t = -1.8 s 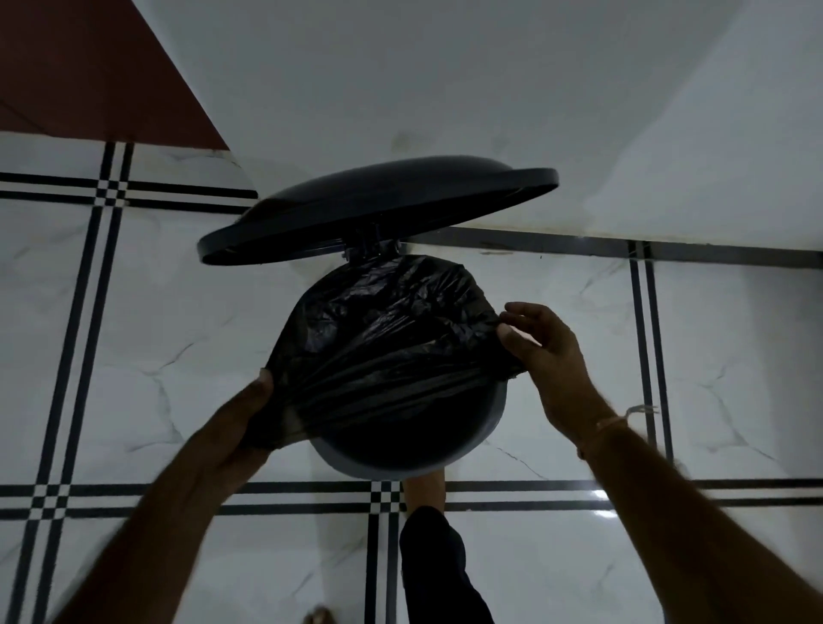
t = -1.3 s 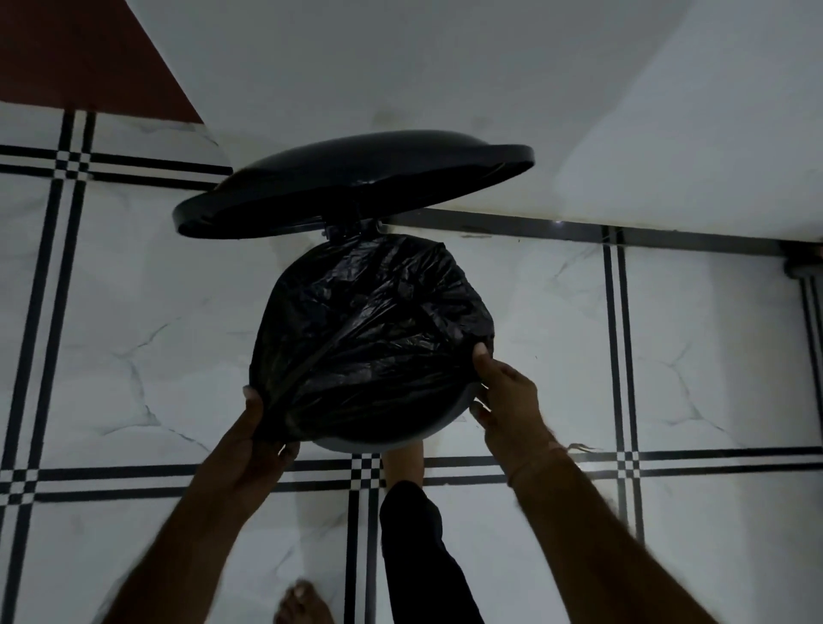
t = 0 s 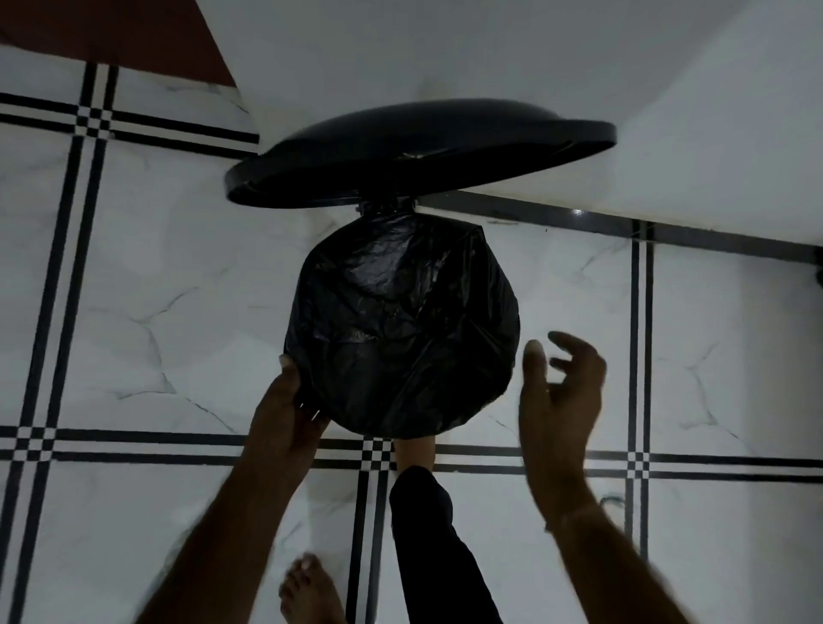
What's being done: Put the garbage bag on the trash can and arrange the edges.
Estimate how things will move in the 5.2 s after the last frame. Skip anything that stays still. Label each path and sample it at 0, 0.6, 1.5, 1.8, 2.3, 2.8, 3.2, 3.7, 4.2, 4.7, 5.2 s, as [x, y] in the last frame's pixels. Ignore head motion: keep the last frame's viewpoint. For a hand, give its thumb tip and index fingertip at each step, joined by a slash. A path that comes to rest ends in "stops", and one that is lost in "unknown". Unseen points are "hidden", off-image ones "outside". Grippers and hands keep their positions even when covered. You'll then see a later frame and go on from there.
black garbage bag: [403, 327] [411, 332] [403, 329] [380, 333] [399, 328] [400, 328] [406, 327] stops
left hand: [287, 355]/[316, 347] [288, 354]/[323, 337] [277, 341]/[311, 364] [259, 321]/[286, 331] [289, 249]/[298, 272] [295, 292]/[305, 300] [284, 328]/[304, 328] [303, 381]/[313, 376] [307, 379]/[318, 366] [304, 365]/[326, 363] [302, 363]/[326, 354]
right hand: [538, 342]/[541, 339] [346, 344]/[370, 324] [406, 361]/[411, 334] [436, 288]/[440, 254] [480, 234]/[481, 254] [508, 262]/[506, 280] [521, 320]/[524, 345] [518, 350]/[491, 346] [520, 332]/[491, 330] [515, 333]/[508, 327] [511, 325]/[495, 323]

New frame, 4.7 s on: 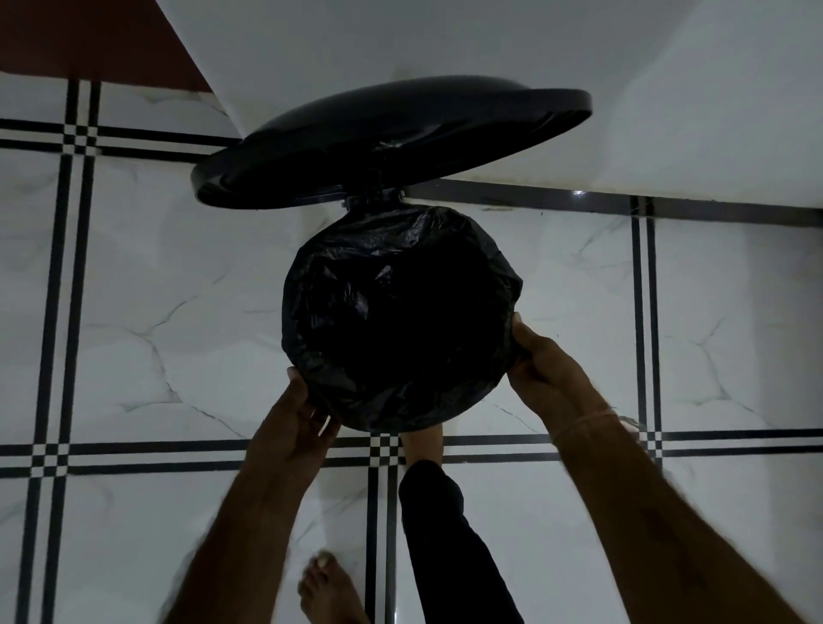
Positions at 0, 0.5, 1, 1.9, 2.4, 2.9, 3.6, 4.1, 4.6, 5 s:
left hand: [298, 366]/[322, 362] [296, 364]/[321, 353] [332, 404]/[353, 400] [311, 351]/[325, 350] [291, 355]/[322, 353] [296, 352]/[326, 349] [325, 404]/[346, 393] [304, 407]/[348, 395] [306, 366]/[310, 362] [298, 354]/[308, 354]
right hand: [511, 319]/[502, 314] [505, 311]/[490, 310] [507, 335]/[492, 344] [508, 281]/[482, 312] [332, 274]/[339, 294] [431, 350]/[449, 344] [519, 335]/[484, 344] [539, 339]/[492, 345] [509, 326]/[507, 320] [508, 299]/[498, 310]

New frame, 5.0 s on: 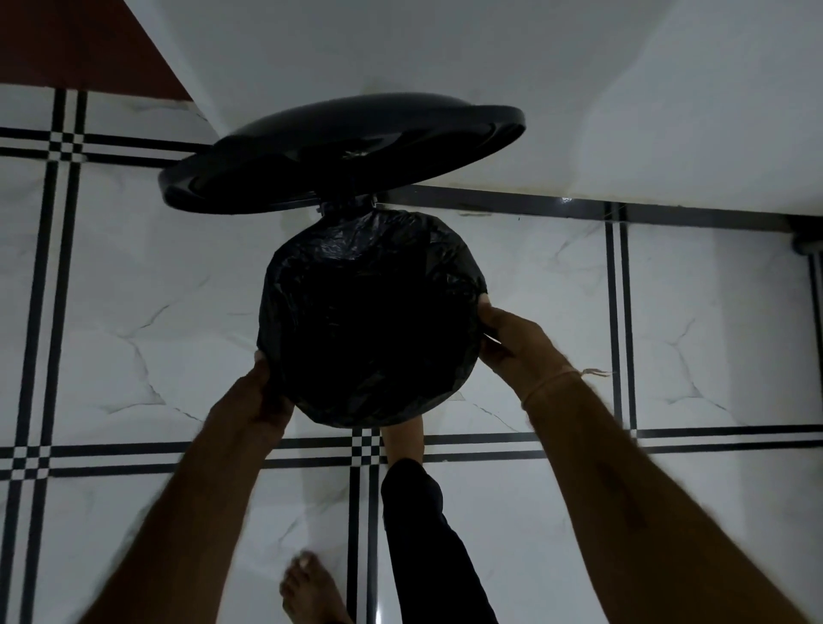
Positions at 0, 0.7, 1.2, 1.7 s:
left hand: [273, 352]/[283, 353] [280, 358]/[285, 357] [249, 292]/[273, 302] [265, 265]/[284, 286]
right hand: [476, 299]/[468, 310] [472, 306]/[466, 312] [456, 230]/[441, 260] [424, 206]/[417, 243]

